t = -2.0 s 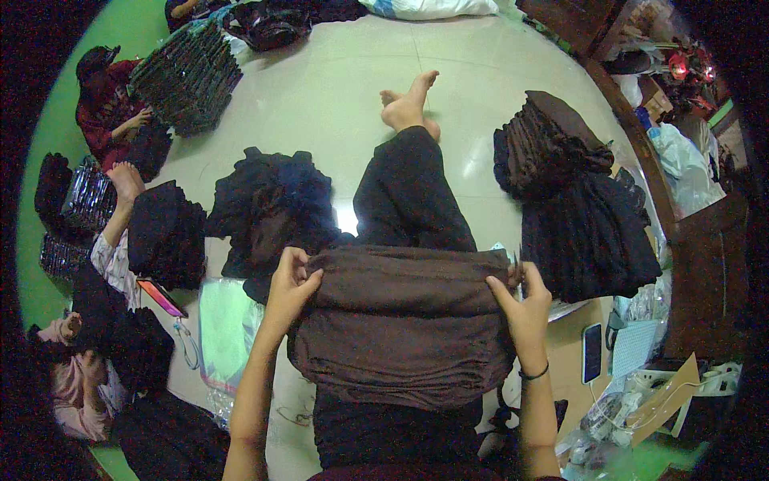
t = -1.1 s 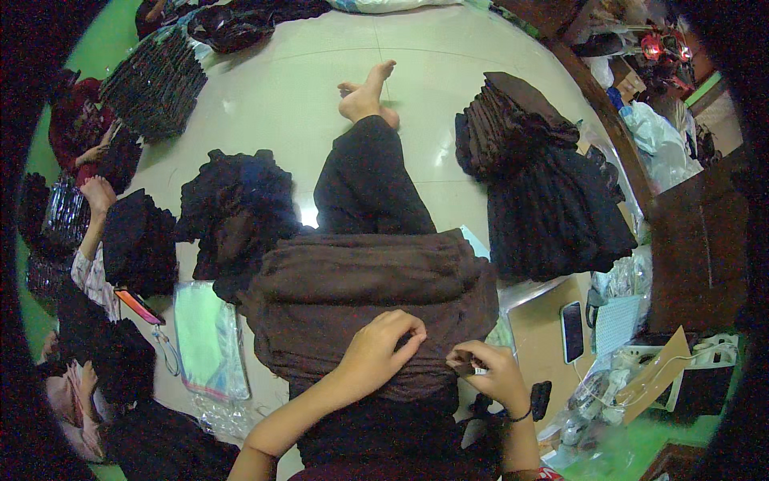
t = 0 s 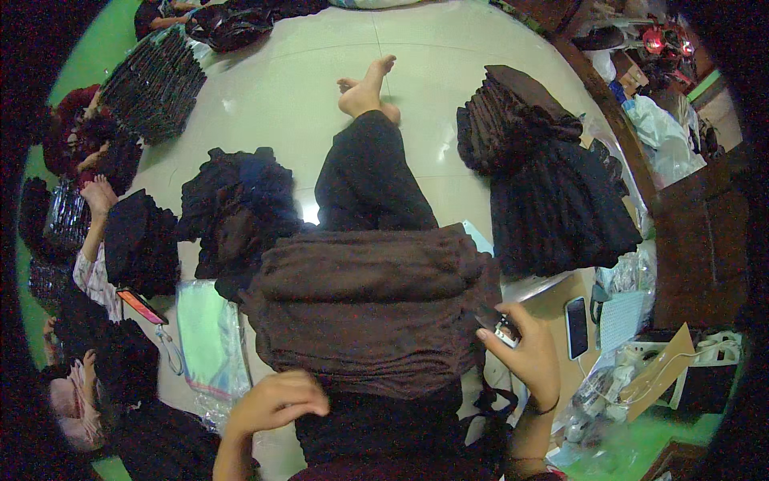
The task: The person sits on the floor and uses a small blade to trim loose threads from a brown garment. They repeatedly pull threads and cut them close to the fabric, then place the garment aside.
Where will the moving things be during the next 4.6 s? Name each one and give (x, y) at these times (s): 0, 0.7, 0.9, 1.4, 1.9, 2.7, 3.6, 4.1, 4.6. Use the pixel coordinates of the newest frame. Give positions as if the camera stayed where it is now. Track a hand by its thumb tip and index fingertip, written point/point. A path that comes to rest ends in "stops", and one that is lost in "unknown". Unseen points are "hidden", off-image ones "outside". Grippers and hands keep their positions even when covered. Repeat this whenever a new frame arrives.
black and white thread snips: (497, 326) (491, 351) (494, 353) (489, 355) (468, 363) (482, 372) (494, 362) (477, 334) (498, 259)
left hand: (319, 412)/(324, 410) (418, 371)/(426, 357) (449, 365)/(454, 347) (446, 377)/(446, 366) (438, 383)/(441, 374) (408, 428)/(422, 422) (308, 427)/(316, 424) (257, 343)/(263, 327) (270, 299)/(276, 294)
right hand: (482, 337)/(500, 318) (469, 357)/(468, 338) (468, 356)/(472, 344) (463, 362)/(479, 343) (457, 375)/(474, 355) (475, 381)/(489, 363) (472, 372)/(474, 348) (478, 340)/(460, 317) (470, 258)/(479, 251)

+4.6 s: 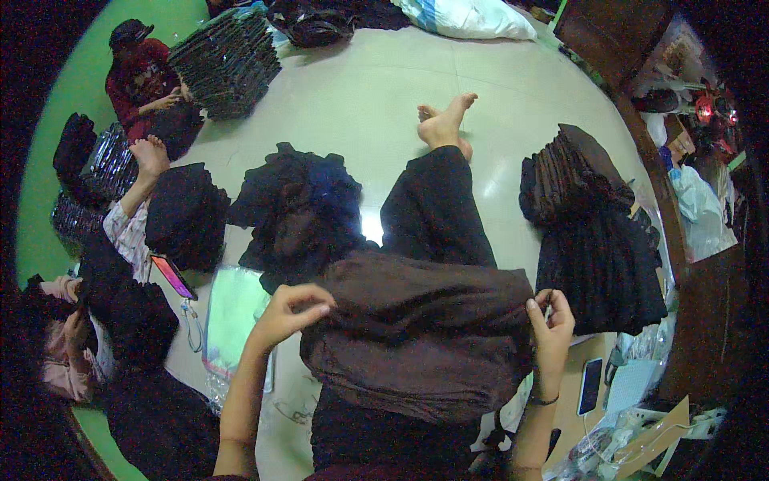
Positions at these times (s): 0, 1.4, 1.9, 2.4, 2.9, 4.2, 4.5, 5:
black and white thread snips: (546, 313) (543, 314) (535, 304) (547, 316) (420, 387) (421, 373) (493, 377) (516, 396)
left hand: (328, 308)/(334, 304) (386, 284)/(393, 266) (332, 290)/(329, 286) (291, 355)/(289, 349) (298, 343)/(300, 344) (325, 349)/(321, 327) (307, 359)/(303, 336) (301, 377)/(308, 365)
right hand: (522, 308)/(530, 302) (512, 315)/(534, 290) (516, 312)/(526, 291) (515, 321)/(537, 297) (402, 393)/(414, 365) (421, 374)/(428, 352) (494, 391)/(505, 366) (500, 404)/(512, 382)

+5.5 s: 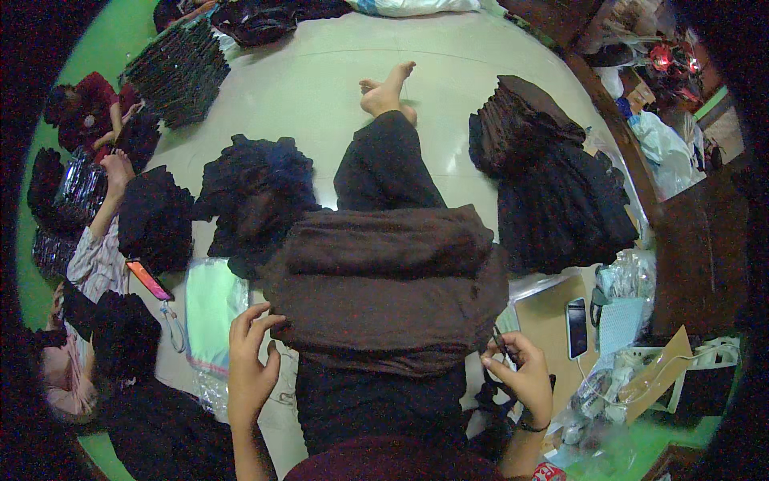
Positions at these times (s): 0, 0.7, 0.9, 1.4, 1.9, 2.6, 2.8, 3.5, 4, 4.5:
black and white thread snips: (502, 348) (482, 336) (459, 339) (424, 335) (446, 357) (450, 328) (450, 332) (431, 352) (420, 346) (415, 342)
left hand: (276, 342)/(280, 319) (397, 329)/(398, 321) (373, 321)/(374, 317) (379, 335)/(382, 330) (364, 351)/(365, 349) (278, 426)/(278, 413) (328, 378)/(324, 364) (375, 343)/(371, 338) (376, 346)/(372, 340) (375, 348)/(372, 344)
right hand: (482, 360)/(490, 344) (450, 342)/(471, 318) (436, 345)/(461, 327) (411, 342)/(440, 336) (428, 365)/(454, 354) (435, 334)/(455, 309) (434, 337)/(454, 314) (423, 363)/(452, 355) (416, 354)/(438, 348) (411, 352)/(436, 347)

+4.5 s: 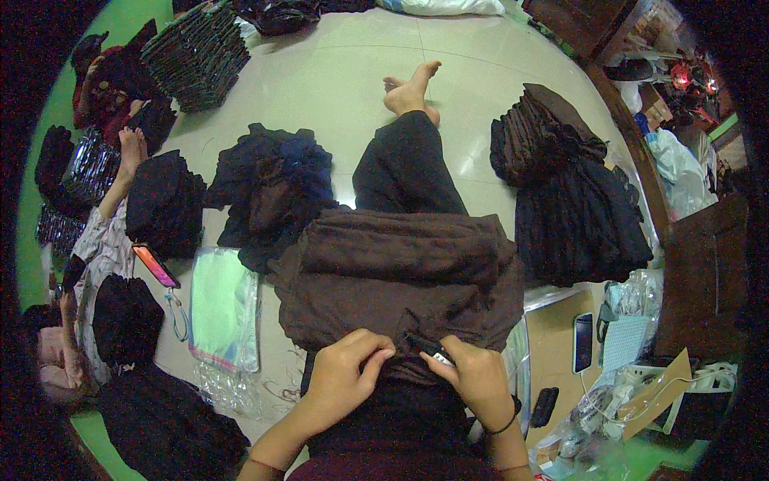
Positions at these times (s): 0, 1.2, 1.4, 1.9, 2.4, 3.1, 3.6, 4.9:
black and white thread snips: (429, 349) (438, 311) (500, 315) (520, 262) (530, 285) (483, 332) (510, 320) (524, 324)
left hand: (389, 353)/(387, 349) (411, 359)/(397, 324) (394, 344)/(403, 314) (315, 246)/(316, 234) (356, 285)/(338, 255) (454, 335)/(448, 324) (474, 320)/(468, 305) (305, 318)/(297, 291)
right hand: (424, 360)/(449, 355) (437, 324)/(442, 293) (475, 325)/(480, 305) (501, 249)/(514, 245) (491, 286)/(514, 268) (467, 336)/(485, 318) (490, 313)/(495, 313) (501, 329)/(509, 312)

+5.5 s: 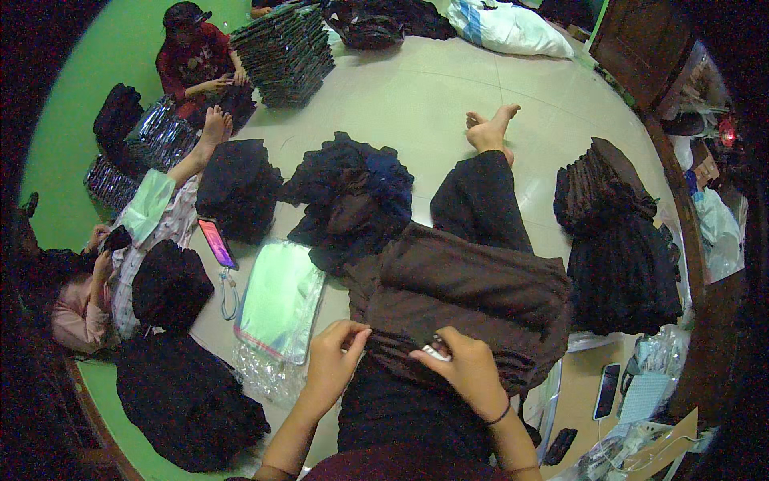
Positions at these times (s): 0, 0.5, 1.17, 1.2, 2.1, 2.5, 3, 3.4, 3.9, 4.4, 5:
black and white thread snips: (431, 349) (402, 351) (394, 350) (394, 349) (421, 349) (416, 354) (414, 347) (416, 349) (422, 340) (416, 342) (414, 339)
left hand: (367, 333)/(362, 330) (368, 340)/(368, 338) (362, 348)/(360, 347) (362, 348)/(360, 347) (386, 339)/(379, 328) (377, 349)/(376, 346) (376, 352)/(371, 347) (372, 355)/(367, 351) (374, 339)/(368, 326) (385, 329)/(381, 326) (382, 328)/(377, 324)
right hand: (414, 357)/(439, 340) (405, 361)/(424, 349) (399, 359)/(415, 353) (398, 358)/(414, 352) (428, 361)/(444, 348) (422, 366)/(439, 355) (421, 357)/(437, 350) (419, 359)/(436, 352) (423, 352)/(443, 345) (418, 353)/(440, 347) (416, 351)/(437, 344)

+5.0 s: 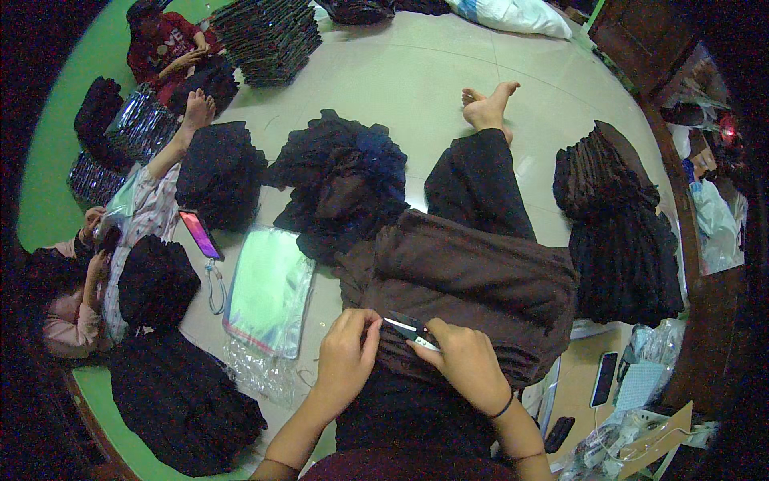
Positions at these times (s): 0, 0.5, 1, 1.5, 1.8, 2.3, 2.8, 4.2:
black and white thread snips: (412, 334) (419, 334) (420, 334) (413, 339) (412, 336) (411, 334) (480, 321) (564, 268)
left hand: (378, 324)/(373, 319) (366, 330)/(365, 328) (320, 366)/(317, 361) (379, 331)/(373, 325) (382, 330)/(375, 324) (380, 331)/(375, 329) (337, 371)/(328, 367) (398, 218)/(392, 206)
right hand: (415, 347)/(437, 339) (421, 347)/(443, 341) (420, 346)/(442, 336) (417, 351)/(437, 344) (418, 349)/(437, 338) (415, 346)/(434, 338) (470, 323)/(488, 311) (553, 274)/(567, 266)

